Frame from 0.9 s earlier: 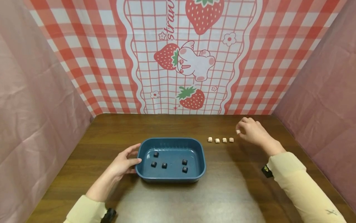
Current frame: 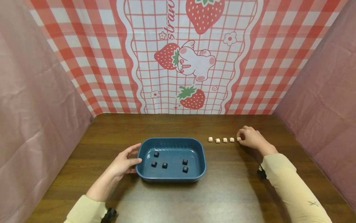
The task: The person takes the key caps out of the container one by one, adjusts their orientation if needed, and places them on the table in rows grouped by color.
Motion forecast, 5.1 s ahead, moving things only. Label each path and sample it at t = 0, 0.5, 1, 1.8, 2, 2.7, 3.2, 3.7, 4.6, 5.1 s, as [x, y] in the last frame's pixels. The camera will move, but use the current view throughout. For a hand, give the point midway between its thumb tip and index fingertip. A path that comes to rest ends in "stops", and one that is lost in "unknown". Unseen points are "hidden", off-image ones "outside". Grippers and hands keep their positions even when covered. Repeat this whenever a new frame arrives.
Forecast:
right hand: [242, 139] [242, 139] [239, 133] [227, 131] [222, 133] [205, 146] [193, 159] [188, 165] [187, 169] [189, 163]

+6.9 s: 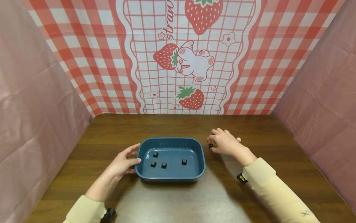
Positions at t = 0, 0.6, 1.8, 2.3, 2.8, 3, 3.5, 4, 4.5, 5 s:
right hand: [214, 146] [214, 146] [210, 141] [204, 140] [194, 146] [191, 150] [186, 158] [187, 161] stops

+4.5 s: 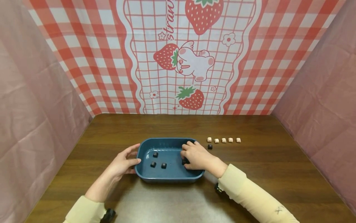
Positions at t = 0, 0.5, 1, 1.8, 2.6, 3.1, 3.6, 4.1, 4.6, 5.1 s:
black keycap: [184, 162] [184, 161] [187, 156] [199, 147] [212, 142] [217, 144] stops
right hand: [188, 163] [187, 161] [190, 157] [201, 148] [216, 143] [222, 145] [222, 147] [221, 147] [220, 146] [213, 143]

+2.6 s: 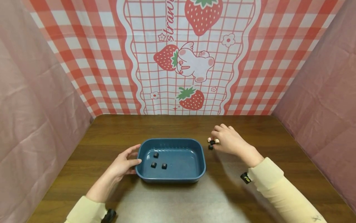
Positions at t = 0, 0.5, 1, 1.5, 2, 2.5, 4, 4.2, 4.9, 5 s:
right hand: [216, 143] [222, 145] [223, 147] [222, 148] [221, 146] [213, 143] [177, 152] [174, 155] [168, 164] [168, 165]

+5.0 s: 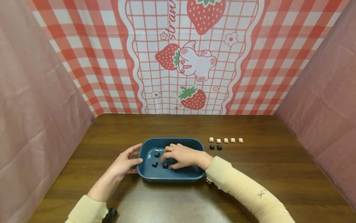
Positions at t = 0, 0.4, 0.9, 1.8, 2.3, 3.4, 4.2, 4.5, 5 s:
black keycap: [166, 165] [167, 166] [167, 165] [178, 152] [189, 146] [218, 139] [227, 143] [227, 146] [227, 146]
right hand: [169, 164] [171, 166] [171, 165] [182, 153] [193, 146] [221, 139] [230, 144] stops

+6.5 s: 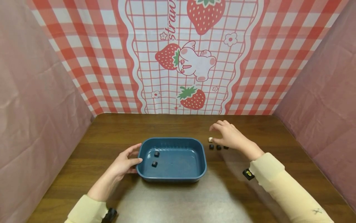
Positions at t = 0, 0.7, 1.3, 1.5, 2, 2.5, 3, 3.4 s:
right hand: [214, 136] [193, 133] [177, 140] [174, 144] [166, 155] [162, 163] [162, 164] [165, 165]

